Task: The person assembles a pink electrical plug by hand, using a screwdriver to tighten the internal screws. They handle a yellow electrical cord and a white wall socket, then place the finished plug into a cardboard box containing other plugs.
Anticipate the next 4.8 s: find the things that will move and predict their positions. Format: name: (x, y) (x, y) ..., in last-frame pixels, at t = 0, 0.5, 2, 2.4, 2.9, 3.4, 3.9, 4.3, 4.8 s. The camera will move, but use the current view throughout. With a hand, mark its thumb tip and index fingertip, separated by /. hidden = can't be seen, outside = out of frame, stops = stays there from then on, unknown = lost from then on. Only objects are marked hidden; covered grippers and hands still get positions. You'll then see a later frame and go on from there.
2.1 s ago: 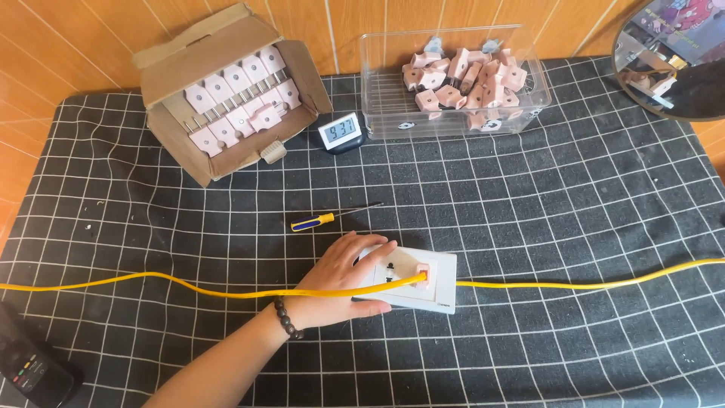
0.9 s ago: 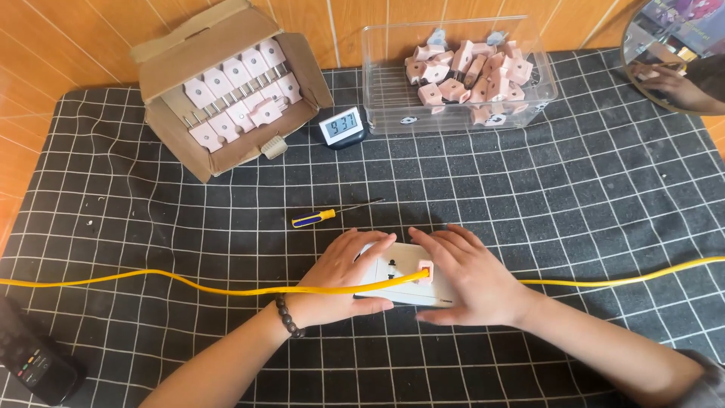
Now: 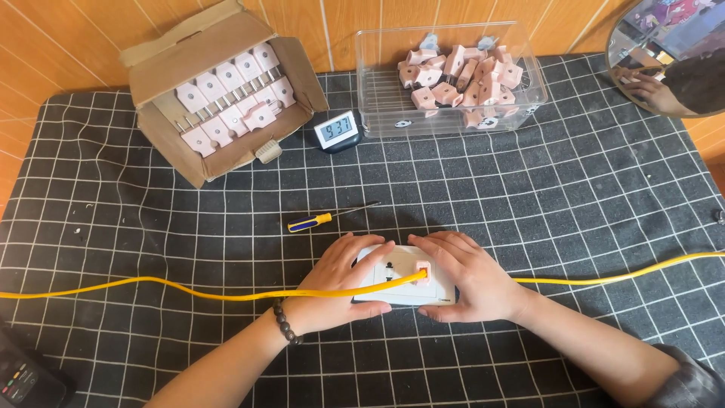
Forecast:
white wall socket: (406, 277) (407, 277) (406, 276) (400, 276) (540, 174) (547, 177) stops
yellow plug cord: (210, 296) (210, 296) (210, 296) (211, 306) (203, 281) (215, 286) (229, 277) (233, 293) (231, 279)
yellow and blue screwdriver: (323, 219) (323, 219) (323, 219) (323, 219) (323, 219) (323, 219) (323, 219) (333, 217) (370, 269)
pink plug shell: (423, 272) (423, 272) (423, 272) (411, 300) (392, 247) (422, 276) (446, 255) (442, 255) (435, 249)
yellow socket cord: (600, 281) (600, 281) (600, 281) (606, 280) (667, 271) (643, 249) stops
left hand: (387, 311)/(395, 252) (387, 311)/(392, 249) (392, 318)/(400, 267) (404, 344)/(428, 312) (395, 305)/(399, 261) (405, 350)/(429, 291) (338, 242)/(348, 225) (319, 225)/(326, 201) (373, 279)/(377, 251)
right hand: (422, 313)/(413, 242) (421, 314)/(414, 243) (420, 314)/(414, 245) (416, 320)/(414, 252) (490, 206)/(547, 171) (431, 266)/(406, 283) (448, 254)/(438, 247) (451, 247)/(423, 236) (446, 240)/(421, 223)

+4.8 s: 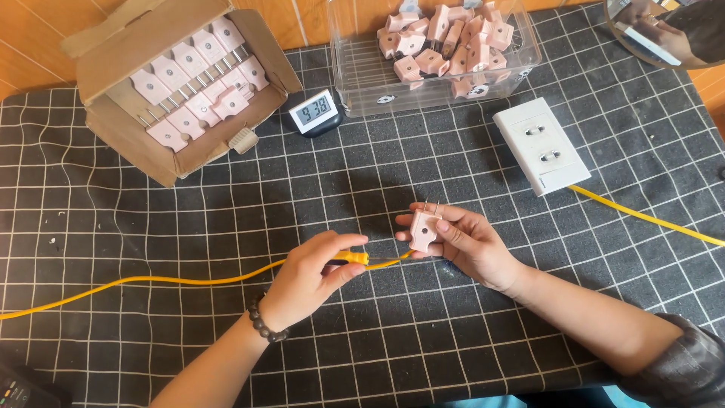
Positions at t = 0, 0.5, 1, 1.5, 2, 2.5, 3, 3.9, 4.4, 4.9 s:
yellow and blue screwdriver: (358, 257) (352, 247) (350, 242) (343, 241) (344, 238) (346, 241) (346, 246) (345, 249) (346, 243) (346, 243)
left hand: (362, 267)/(364, 238) (343, 251)/(357, 237) (332, 250)/(358, 245) (338, 245)/(348, 220) (337, 237)/(348, 220) (337, 241)/(348, 234) (337, 242)/(349, 235) (344, 250)/(350, 237) (342, 247)/(352, 225) (344, 250)/(354, 227)
right hand: (435, 221)/(409, 205) (437, 225)/(410, 205) (427, 234)/(415, 211) (424, 239)/(418, 214) (422, 234)/(416, 212) (420, 234)/(415, 210) (421, 233)/(415, 209) (418, 234)/(413, 209) (420, 230)/(416, 205) (423, 230)/(419, 205)

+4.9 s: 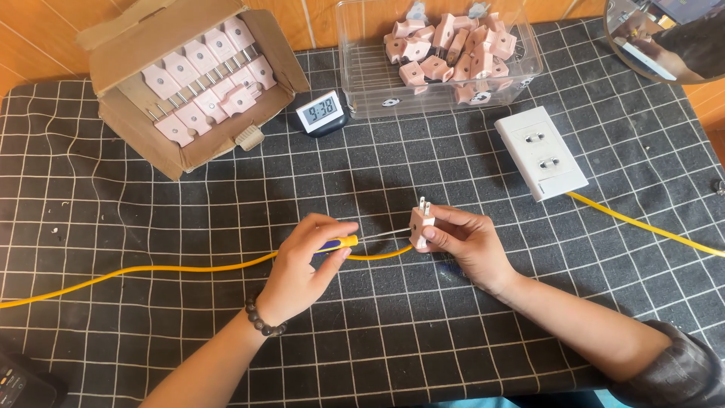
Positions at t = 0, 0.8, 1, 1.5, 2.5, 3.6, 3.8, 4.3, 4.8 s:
yellow and blue screwdriver: (349, 240) (346, 246) (347, 239) (345, 239) (345, 256) (351, 270) (352, 268) (342, 241) (343, 241)
pink plug shell: (421, 228) (418, 231) (419, 229) (417, 228) (421, 215) (452, 180) stops
left hand: (346, 248)/(357, 225) (343, 244)/(349, 235) (342, 243)/(353, 226) (337, 243)/(348, 231) (348, 261)/(348, 245) (349, 265)/(356, 254) (358, 272)/(361, 250) (338, 247)/(347, 231) (338, 249)/(348, 233)
right hand: (423, 231)/(420, 207) (416, 238)/(414, 211) (421, 234)/(418, 210) (416, 231)/(412, 209) (405, 205)/(397, 194) (426, 195)/(421, 199) (423, 207)/(418, 204) (421, 217)/(415, 211) (417, 214)/(414, 214)

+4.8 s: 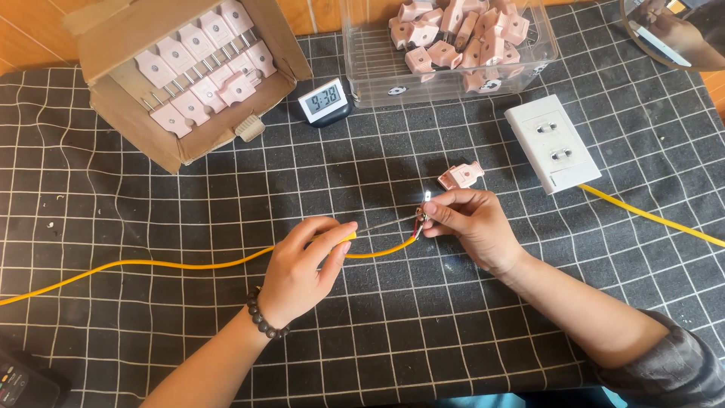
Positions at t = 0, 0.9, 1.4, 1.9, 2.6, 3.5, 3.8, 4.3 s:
yellow and blue screwdriver: (350, 236) (346, 239) (343, 233) (355, 265) (357, 271) (347, 235) (345, 237) (345, 242)
left hand: (344, 244)/(355, 228) (333, 236)/(349, 230) (334, 229)/(346, 225) (353, 257)/(358, 250) (359, 259)/(362, 252) (345, 243)/(356, 222) (333, 236)/(350, 227) (332, 237)/(346, 231)
right hand: (425, 207)/(422, 207) (423, 209)/(421, 209) (423, 209)/(421, 209) (433, 194)/(434, 192) (428, 201)/(417, 197) (426, 208)/(421, 206) stops

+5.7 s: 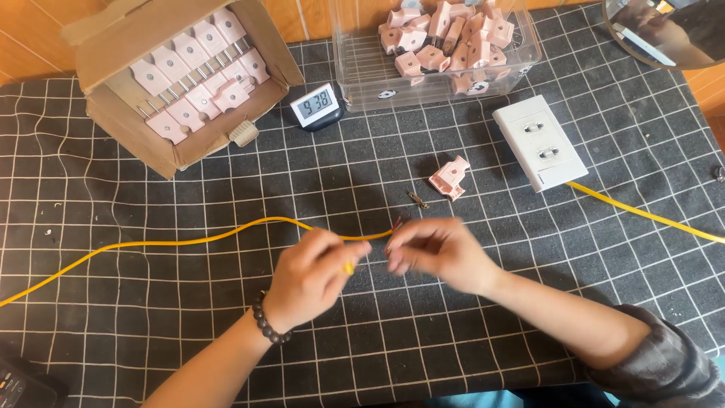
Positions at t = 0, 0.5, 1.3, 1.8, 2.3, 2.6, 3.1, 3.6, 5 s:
yellow and blue screwdriver: (349, 267) (356, 314) (328, 287) (335, 291) (343, 289) (346, 284) (345, 240) (348, 258) (345, 244)
pink plug shell: (452, 173) (452, 173) (438, 186) (392, 276) (392, 278) (389, 275) (414, 214) (419, 215) (424, 219)
metal plug prong: (392, 260) (387, 297) (366, 266) (377, 273) (380, 274) (373, 272) (411, 204) stops
left hand: (348, 258)/(363, 245) (373, 296)/(381, 296) (355, 273)/(361, 266) (361, 279)/(367, 273) (361, 279)/(368, 275) (362, 276)/(366, 267) (345, 258)/(340, 245) (345, 268)/(350, 247) (338, 255)/(340, 232)
right hand: (394, 255)/(389, 254) (392, 287)/(382, 286) (436, 183)/(426, 206) (379, 293)/(374, 292) (374, 287)/(379, 300) (375, 279)/(389, 301) (404, 215)/(407, 240) (406, 214)/(413, 239) (414, 223)/(419, 232)

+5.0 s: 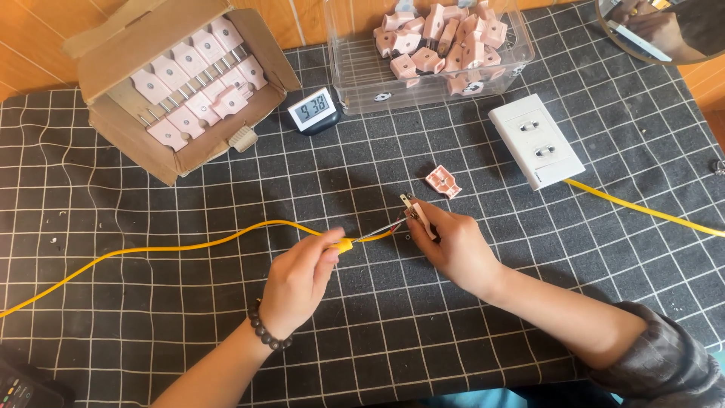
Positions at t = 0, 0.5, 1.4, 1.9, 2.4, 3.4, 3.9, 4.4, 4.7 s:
yellow plug cord: (198, 246) (198, 246) (198, 246) (197, 229) stops
yellow and blue screwdriver: (344, 245) (349, 245) (343, 281) (336, 268) (336, 276) (367, 299) (347, 293) (343, 300) (348, 302)
pink plug shell: (421, 219) (422, 219) (428, 201) (442, 190) (431, 204) (412, 226) (407, 236) (399, 253) (397, 260)
metal plug prong: (406, 203) (407, 203) (413, 194) hidden hidden (405, 209) (401, 217) (385, 236) (381, 244)
metal plug prong: (414, 201) (414, 201) (414, 201) (414, 201) hidden hidden hidden (374, 262) (379, 267)
left hand: (338, 256)/(339, 233) (345, 255)/(352, 241) (353, 256)/(355, 244) (346, 247)/(342, 212) (349, 250)/(355, 218) (347, 281)/(369, 272) (359, 271)/(365, 260) (357, 272)/(365, 258) (359, 276)/(369, 265)
right hand: (412, 223)/(417, 232) (409, 224)/(411, 211) (420, 209)/(426, 204) (436, 182)/(427, 193) (431, 189)/(412, 211) (405, 218)/(397, 242) (397, 229)/(396, 253) (389, 243)/(393, 273) (385, 250)/(391, 281)

